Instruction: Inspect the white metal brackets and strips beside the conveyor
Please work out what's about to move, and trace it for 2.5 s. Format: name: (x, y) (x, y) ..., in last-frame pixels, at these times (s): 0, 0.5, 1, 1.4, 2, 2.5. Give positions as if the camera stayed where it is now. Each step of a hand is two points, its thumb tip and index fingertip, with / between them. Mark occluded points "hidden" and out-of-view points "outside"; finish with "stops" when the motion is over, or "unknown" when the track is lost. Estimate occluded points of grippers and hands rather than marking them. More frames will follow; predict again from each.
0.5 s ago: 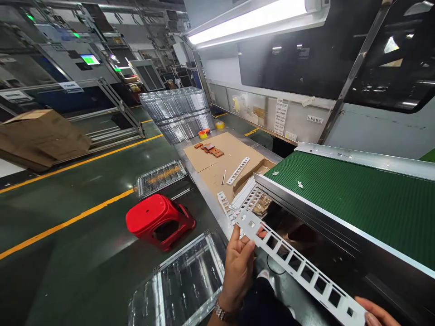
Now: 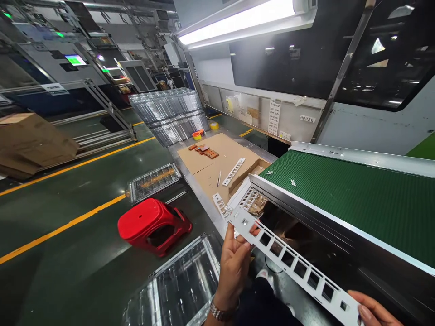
white perforated metal bracket with square holes: (290, 260) (285, 259) (280, 253) (280, 252) (284, 248) (284, 248)
left hand: (250, 239)/(237, 214) (245, 232)/(232, 211) (242, 230)/(234, 208) (241, 228)/(235, 209) (284, 257)/(294, 259) (308, 296)/(302, 272)

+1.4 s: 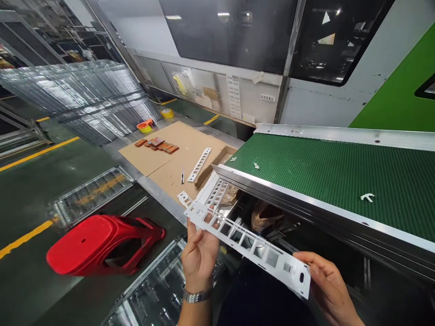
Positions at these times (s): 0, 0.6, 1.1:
left hand: (202, 228)/(192, 208) (248, 246)/(260, 242) (272, 274)/(268, 252)
right hand: (308, 265)/(293, 258) (301, 264)/(292, 255) (299, 268)/(292, 256)

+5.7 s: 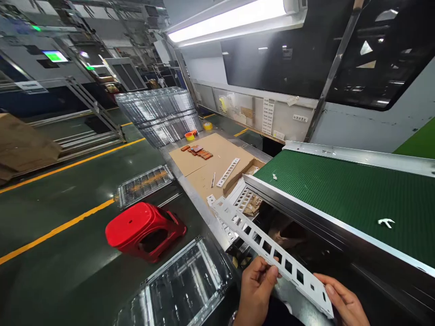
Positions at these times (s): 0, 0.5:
left hand: (277, 266)/(280, 267) (268, 259)/(271, 258)
right hand: (325, 284)/(311, 278) (331, 296)/(315, 283)

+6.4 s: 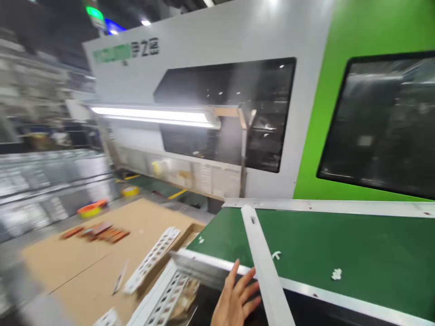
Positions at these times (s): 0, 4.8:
long white metal strip with one square cutout: (265, 270) outside
left hand: (222, 273)/(238, 263) outside
right hand: outside/(295, 315) outside

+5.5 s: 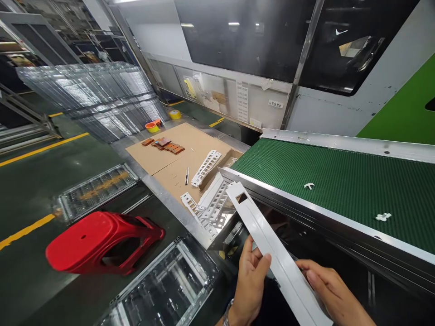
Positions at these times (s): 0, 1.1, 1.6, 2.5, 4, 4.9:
long white metal strip with one square cutout: (277, 255) (280, 262) (278, 261) (277, 261) (267, 258) (264, 259)
left hand: (272, 251)/(261, 229) (275, 259)/(265, 235) (273, 257)/(265, 235) (275, 262)/(267, 236) (258, 246)/(254, 220) (253, 242)/(248, 217)
right hand: (304, 272)/(292, 274) (288, 257)/(277, 260) (290, 264)/(278, 254) (278, 266)/(273, 263) (278, 274)/(270, 241) (273, 268)/(267, 241)

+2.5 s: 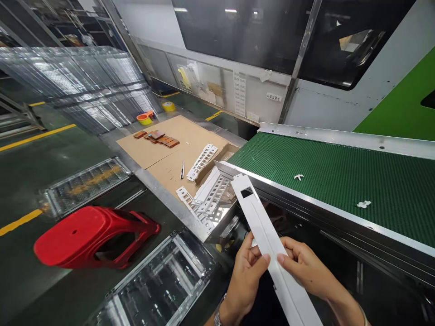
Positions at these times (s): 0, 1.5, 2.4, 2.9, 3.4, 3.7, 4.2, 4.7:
long white metal strip with one square cutout: (273, 252) (264, 249) (261, 249) (260, 246) (263, 247) (264, 248) (263, 247) (247, 236)
left hand: (271, 252)/(264, 228) (255, 237)/(251, 213) (251, 233)/(245, 209) (251, 237)/(243, 211) (254, 239)/(246, 213) (255, 239)/(247, 213) (251, 237)/(243, 212) (235, 228)/(225, 207)
right hand: (274, 256)/(269, 253) (274, 264)/(267, 233) (270, 258)/(264, 232) (269, 256)/(263, 232) (270, 259)/(264, 236) (274, 265)/(264, 234) (276, 268)/(266, 232) (281, 256)/(269, 239)

